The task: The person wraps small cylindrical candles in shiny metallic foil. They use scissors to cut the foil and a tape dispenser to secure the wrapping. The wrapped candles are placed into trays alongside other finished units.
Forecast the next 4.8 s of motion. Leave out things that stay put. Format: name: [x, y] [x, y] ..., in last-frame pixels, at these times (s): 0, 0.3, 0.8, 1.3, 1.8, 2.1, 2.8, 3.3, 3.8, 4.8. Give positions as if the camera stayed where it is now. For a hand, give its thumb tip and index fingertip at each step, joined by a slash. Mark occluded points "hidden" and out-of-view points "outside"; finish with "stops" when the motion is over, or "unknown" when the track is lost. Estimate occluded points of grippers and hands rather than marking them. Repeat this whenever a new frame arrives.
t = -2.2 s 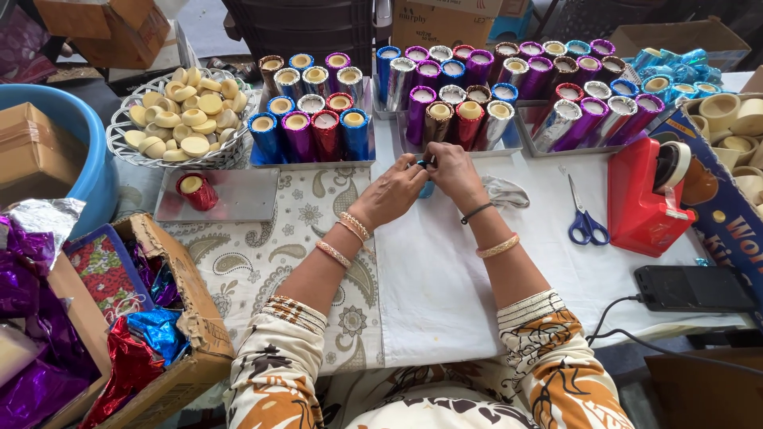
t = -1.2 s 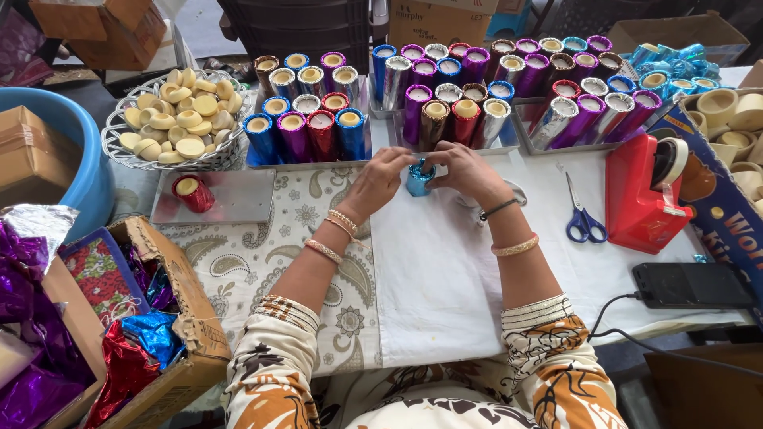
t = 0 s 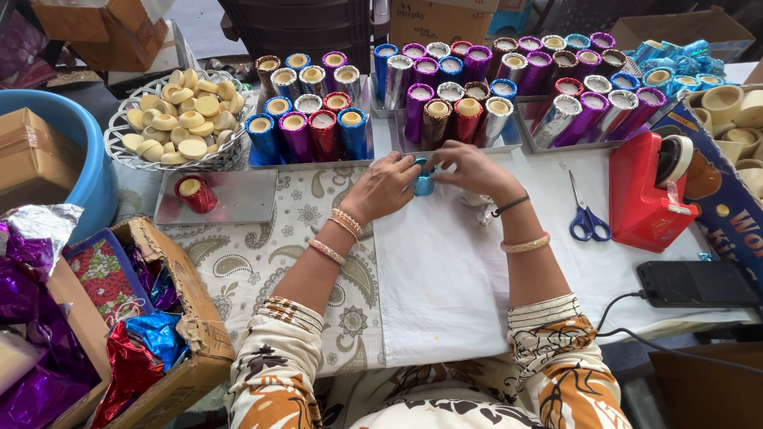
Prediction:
right hand: [433, 179]/[427, 166] [430, 159]/[430, 152] [430, 163]/[436, 155] [423, 183]/[424, 171] [426, 188]/[429, 177] [430, 188]/[428, 171] [430, 188]/[431, 175] [433, 191]/[431, 179] [433, 193]/[428, 172] [430, 191]/[430, 181]

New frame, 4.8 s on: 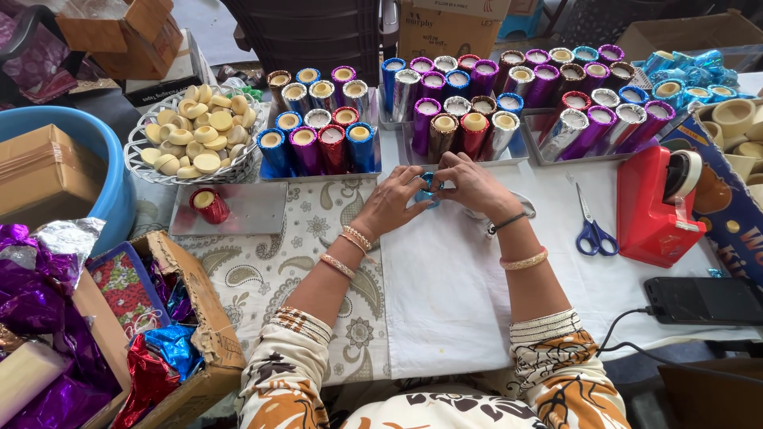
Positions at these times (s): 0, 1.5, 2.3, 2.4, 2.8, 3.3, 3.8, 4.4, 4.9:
right hand: [434, 201]/[434, 191] [435, 172]/[438, 170] [435, 185]/[436, 179] [435, 183]/[437, 178] [434, 201]/[432, 190] [436, 196]/[435, 185] [439, 199]/[435, 184] [443, 202]/[435, 178] [433, 175]/[431, 166]

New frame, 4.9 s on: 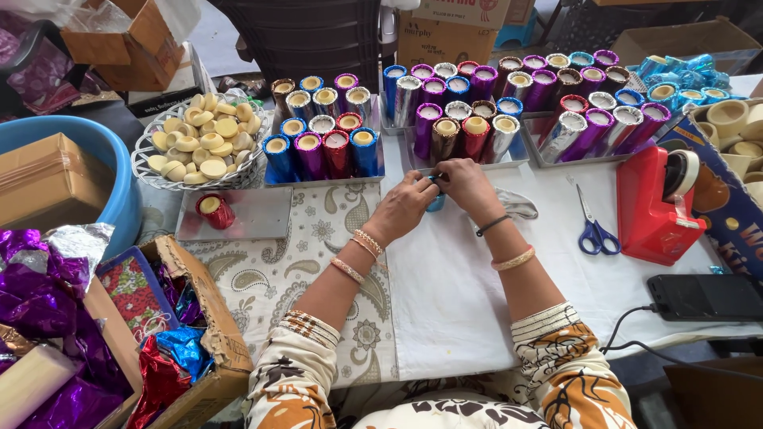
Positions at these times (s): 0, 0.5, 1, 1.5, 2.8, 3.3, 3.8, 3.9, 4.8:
right hand: [437, 180]/[434, 171] [437, 181]/[438, 173] [440, 166]/[445, 164] [423, 265]/[419, 260] [714, 215]/[719, 217] [702, 211]/[708, 214] [695, 243]/[718, 243] [688, 245]/[707, 249] [685, 239]/[688, 241]

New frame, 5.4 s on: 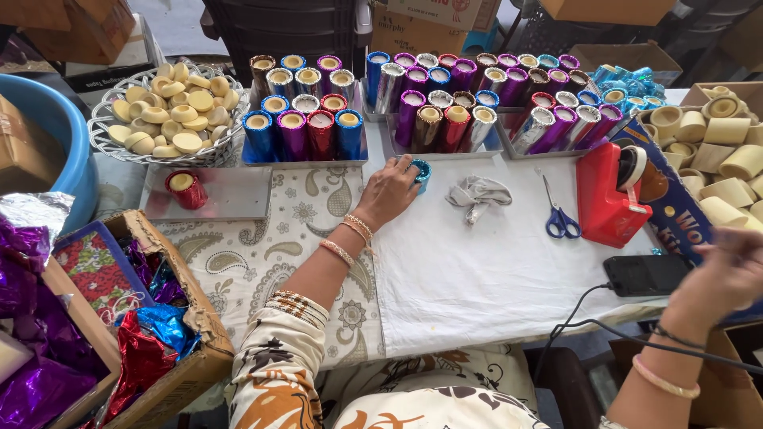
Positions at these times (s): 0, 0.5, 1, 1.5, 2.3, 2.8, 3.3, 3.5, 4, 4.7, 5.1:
left hand: [417, 185]/[414, 173] [419, 189]/[416, 173] [417, 187]/[416, 171] [418, 186]/[418, 169] [416, 183]/[415, 160] [416, 183]/[415, 164] [414, 186]/[413, 166] [414, 185]/[413, 171] [413, 185]/[413, 169] [411, 177]/[407, 152] [414, 178]/[417, 150]
right hand: [725, 237]/[712, 243] [511, 208]/[524, 208] unknown

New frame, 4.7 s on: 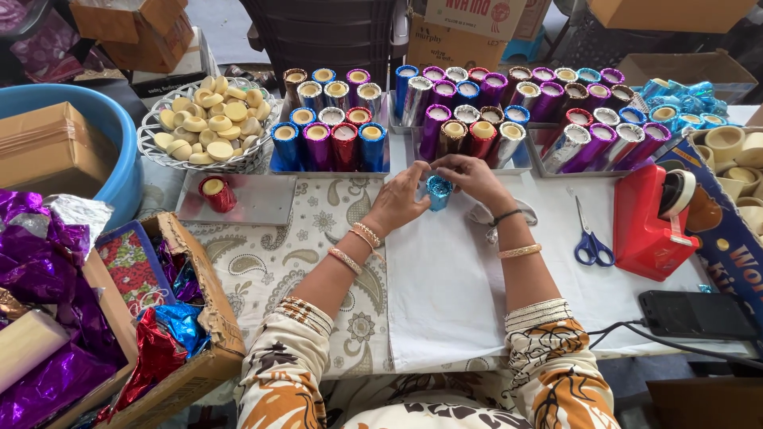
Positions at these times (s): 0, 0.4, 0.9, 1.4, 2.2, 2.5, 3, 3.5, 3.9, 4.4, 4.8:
short blue foil-wrapped candle: [438, 193] [437, 195] [444, 192] [450, 194] [458, 196] [447, 199] stops
small grey-white wiping cloth: [488, 217] [488, 217] [488, 217] [488, 217] [488, 217] [488, 217] [530, 203] [496, 195] [484, 199] [466, 170] [471, 188]
round cream candle cap: hidden hidden hidden hidden hidden [318, 64] [448, 170] hidden hidden hidden [457, 160]
left hand: [429, 196]/[426, 171] [433, 197]/[436, 169] [330, 109]/[327, 106] [202, 117]/[188, 110] [180, 84]/[174, 74] [318, 72]/[320, 51] [452, 181]/[455, 156] [448, 181]/[451, 144] [450, 184]/[465, 149] [455, 180]/[454, 143] [464, 172]/[445, 142]
right hand: [441, 170]/[436, 167] [441, 178]/[442, 170] [443, 177]/[439, 168] [444, 180]/[440, 172] [448, 182]/[443, 175] [461, 171]/[466, 168] [483, 191]/[484, 180] [453, 163]/[460, 154] [456, 168]/[462, 154] [452, 151]/[454, 146] [466, 144]/[458, 142]

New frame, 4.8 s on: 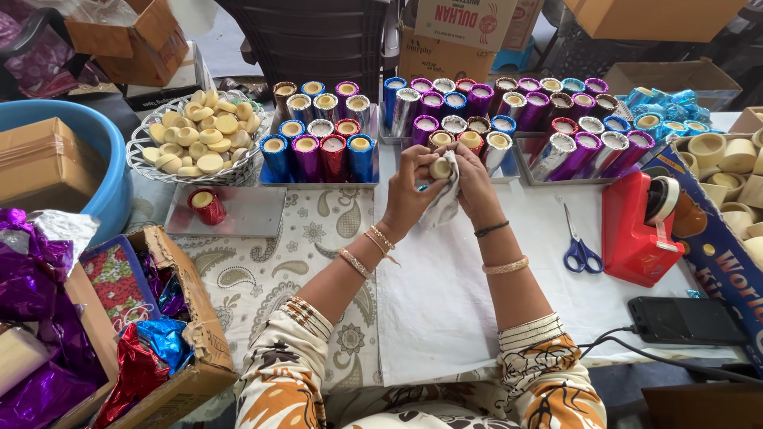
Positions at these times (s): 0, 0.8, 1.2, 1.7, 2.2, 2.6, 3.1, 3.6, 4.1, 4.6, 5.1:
short blue foil-wrapped candle: [429, 207] [429, 207] [429, 207] [429, 207] [429, 207] [429, 207] [429, 211] [429, 208] [429, 203] [409, 189] [251, 185]
small grey-white wiping cloth: [446, 197] [421, 164] [445, 170] [445, 175] [472, 175] [480, 214] [477, 219] stops
round cream candle cap: [440, 168] [439, 172] [439, 174] [438, 171] [434, 180] [433, 198] [432, 198] [432, 198] [429, 198] [411, 182] [247, 180]
left hand: [447, 181]/[427, 151] [439, 174]/[415, 141] [448, 186]/[434, 148] [445, 182]/[438, 146] [439, 190]/[432, 155] [430, 204]/[430, 192] [431, 204]/[430, 196] [426, 191]/[428, 187] [437, 218]/[436, 173] [418, 200]/[414, 153] [259, 183]/[229, 159]
right hand: [449, 152]/[441, 151] [426, 161]/[423, 151] [449, 154]/[441, 152] [455, 154]/[440, 160] [477, 157]/[481, 180] [476, 189]/[483, 184] [442, 201]/[440, 191] [442, 191]/[440, 188] [441, 188]/[440, 186] [458, 178]/[453, 191] [452, 176]/[447, 189]

